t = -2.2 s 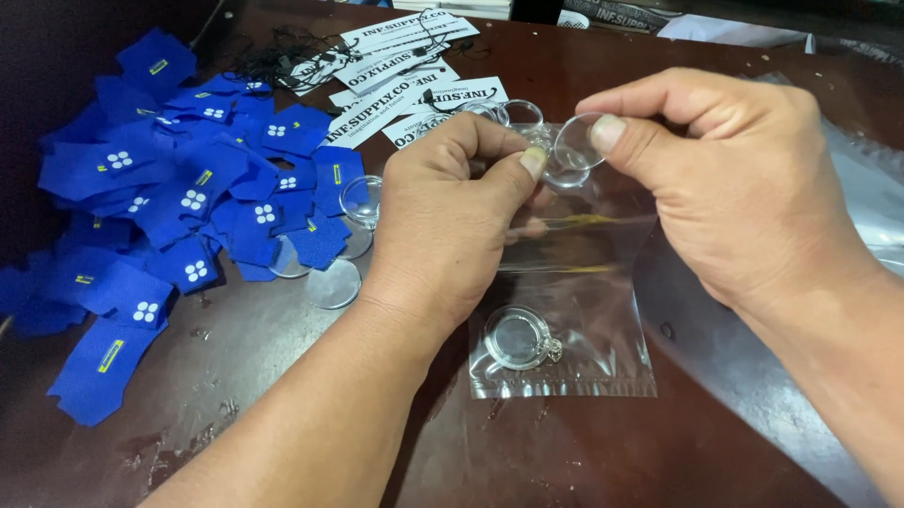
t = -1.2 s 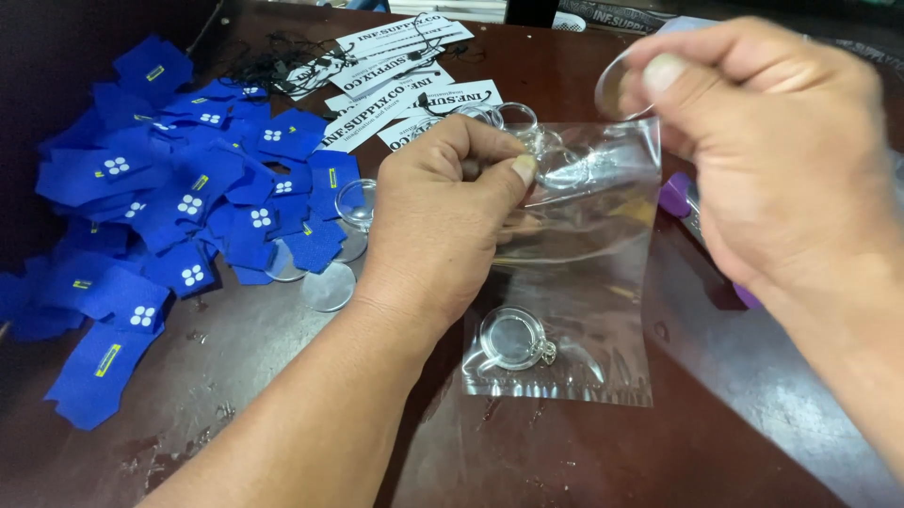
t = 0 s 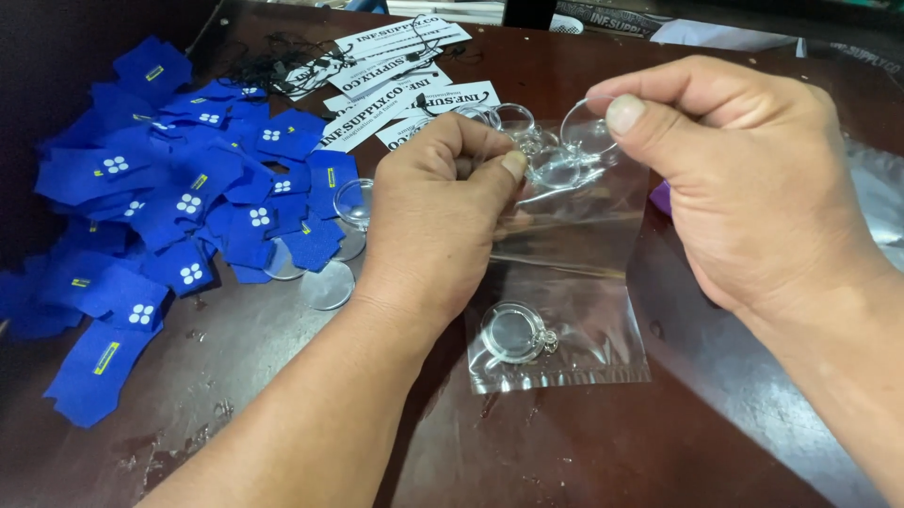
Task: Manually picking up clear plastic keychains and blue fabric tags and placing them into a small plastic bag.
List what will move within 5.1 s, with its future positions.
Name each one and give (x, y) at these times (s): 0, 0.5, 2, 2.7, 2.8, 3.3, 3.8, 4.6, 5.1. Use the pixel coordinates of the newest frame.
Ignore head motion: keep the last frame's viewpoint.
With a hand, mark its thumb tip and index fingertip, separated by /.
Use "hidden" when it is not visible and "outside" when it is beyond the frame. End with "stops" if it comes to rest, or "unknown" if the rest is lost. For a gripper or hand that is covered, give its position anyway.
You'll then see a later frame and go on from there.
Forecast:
clear round plastic disc: (592, 127) (582, 140) (555, 336) (575, 329) (568, 334) (603, 304) (615, 116) (576, 138) (577, 150)
right hand: (602, 108)/(593, 93) (595, 126)/(580, 109) (541, 356)/(544, 314) (568, 334)/(558, 316) (560, 339)/(547, 325) (593, 297)/(601, 259) (629, 97)/(631, 84) (589, 127)/(585, 108) (590, 141)/(586, 120)

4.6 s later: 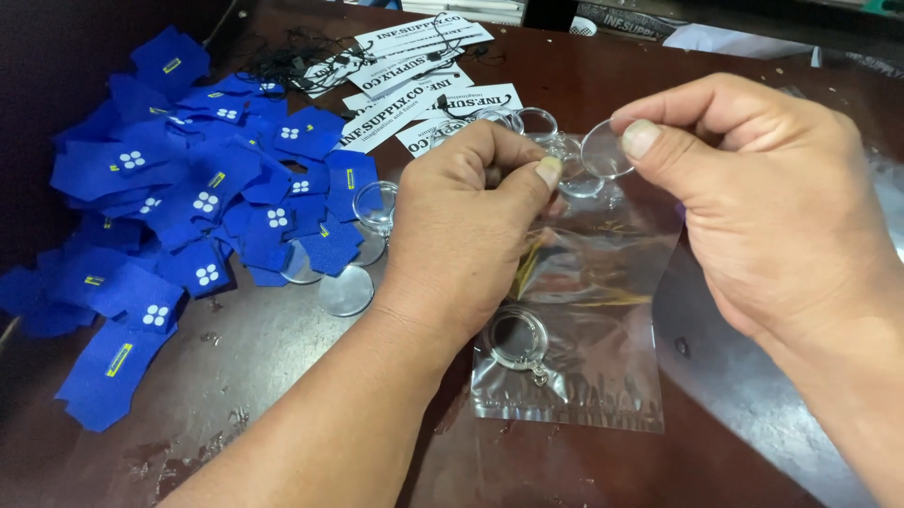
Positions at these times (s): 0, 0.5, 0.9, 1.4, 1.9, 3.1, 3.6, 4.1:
clear round plastic disc: (610, 148) (610, 161) (613, 165) (606, 172) (612, 167) (631, 362) (634, 363) (653, 386)
right hand: (623, 137)/(621, 118) (623, 152)/(622, 130) (625, 158)/(616, 141) (618, 164)/(608, 147) (621, 160)/(610, 146) (659, 317)/(641, 293) (624, 371)/(615, 340) (638, 394)/(662, 392)

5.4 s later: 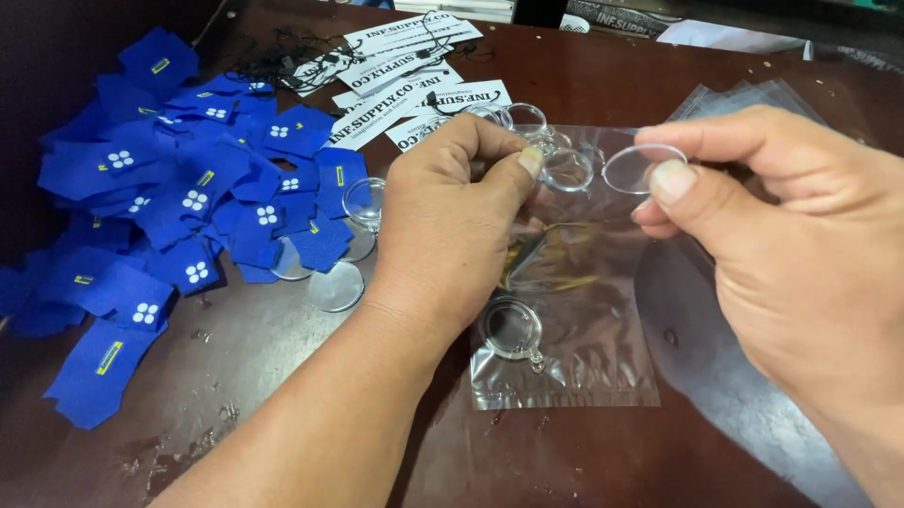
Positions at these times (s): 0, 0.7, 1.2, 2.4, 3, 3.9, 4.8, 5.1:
clear round plastic disc: (644, 168) (611, 139) (600, 145) (596, 146) (591, 168) (598, 159) (601, 350) (582, 335)
right hand: (656, 168)/(655, 137) (625, 136)/(638, 111) (615, 135)/(615, 118) (604, 139)/(600, 130) (600, 160)/(591, 147) (603, 147)/(602, 135) (607, 369)/(589, 342) (607, 358)/(596, 316)

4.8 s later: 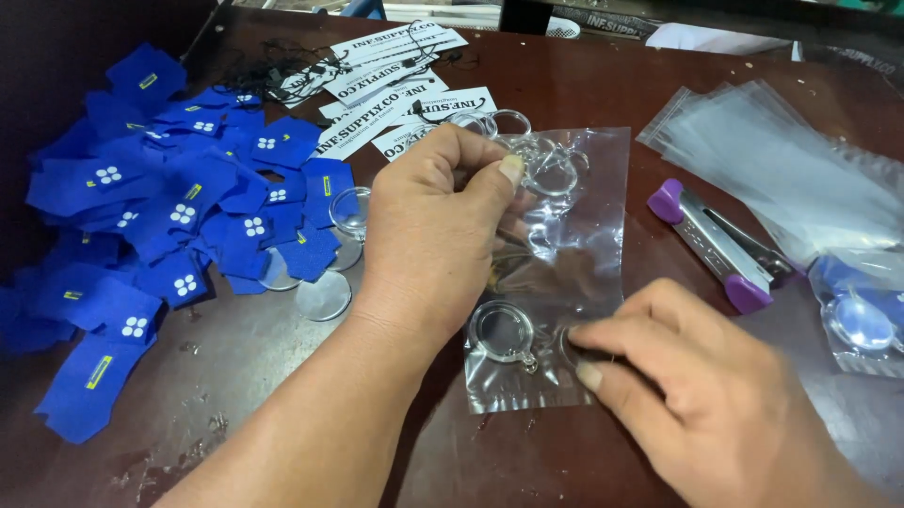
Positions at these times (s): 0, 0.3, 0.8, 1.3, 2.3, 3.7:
clear plastic bag with keychain: (547, 268) (550, 267) (551, 272) (553, 276) (544, 289) (543, 283)
clear round plastic disc: (585, 353) (568, 338) (561, 356) (650, 262) (553, 148) (557, 167)
right hand: (592, 371)/(575, 345) (593, 360)/(582, 318) (574, 377)/(566, 338) (672, 259)/(648, 239) (559, 138)/(549, 132) (566, 149)/(552, 170)

